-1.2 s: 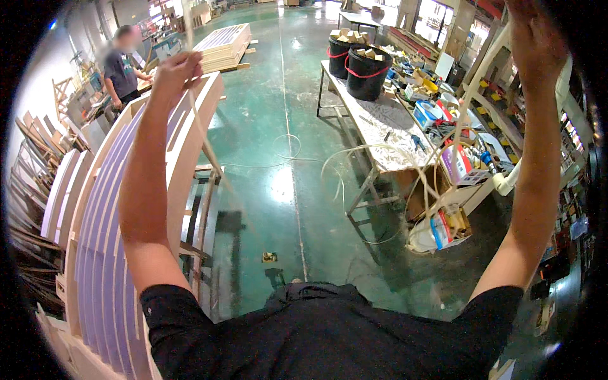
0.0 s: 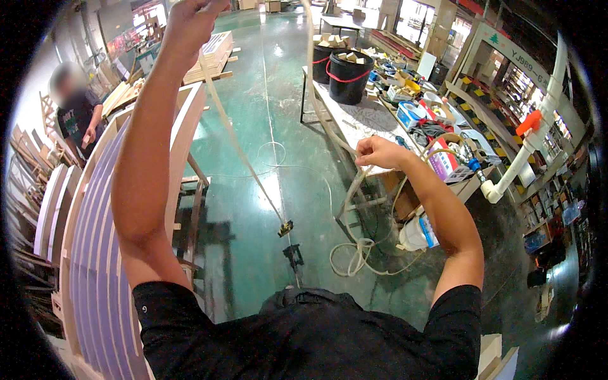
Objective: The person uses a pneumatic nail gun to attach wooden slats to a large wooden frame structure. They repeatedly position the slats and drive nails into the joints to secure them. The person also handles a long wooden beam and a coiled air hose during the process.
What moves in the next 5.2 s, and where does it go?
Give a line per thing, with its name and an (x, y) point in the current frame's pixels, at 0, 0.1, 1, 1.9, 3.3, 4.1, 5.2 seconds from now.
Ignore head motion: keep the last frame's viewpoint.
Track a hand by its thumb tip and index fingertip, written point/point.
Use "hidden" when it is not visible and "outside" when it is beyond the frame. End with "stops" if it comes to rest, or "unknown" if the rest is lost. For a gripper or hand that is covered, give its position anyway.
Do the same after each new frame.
translucent air hose: (328, 128) (326, 131) outside (235, 14) (311, 145) (397, 260) (328, 136)
yellow and black pneumatic nail gun: (285, 228) (282, 232) (274, 315) (283, 274) (234, 256) (244, 206) (317, 125)
left hand: (220, 1)/(220, 7) (220, 0)/(223, 5) (302, 122)/(301, 140) (349, 131)/(319, 117) (221, 144)/(220, 155) (269, 169)/(266, 179) (327, 140)/(331, 139)
right hand: (357, 163)/(361, 162) (357, 170)/(363, 167) outside outside (302, 61)/(314, 49) (447, 286)/(442, 276) (321, 128)/(320, 129)

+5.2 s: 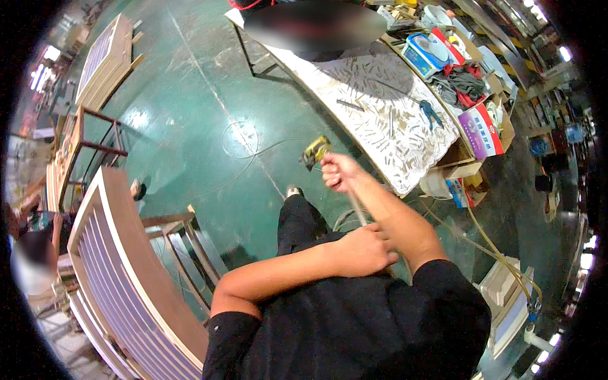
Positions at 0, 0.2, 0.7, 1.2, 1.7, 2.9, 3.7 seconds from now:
translucent air hose: (358, 209) (383, 160) (404, 115) (374, 145) (390, 161) hidden hidden
yellow and black pneumatic nail gun: (314, 152) (330, 92) (365, 68) (359, 111) (365, 115) hidden hidden
small plywood block: hidden hidden hidden hidden hidden (243, 323) outside
small plywood block: hidden hidden hidden hidden hidden (225, 319) (166, 328)
left hand: (377, 265)/(380, 256) (366, 206)/(380, 188) (313, 26)/(312, 19) (326, 5)/outside (326, 7)/(329, 4) (239, 329)/(232, 323) outside
right hand: (324, 155)/(324, 163) (350, 101)/(348, 108) (381, 89)/(381, 95) (371, 149)/(372, 148) (376, 152)/(378, 150) (231, 322)/(223, 317) (174, 330)/(156, 324)

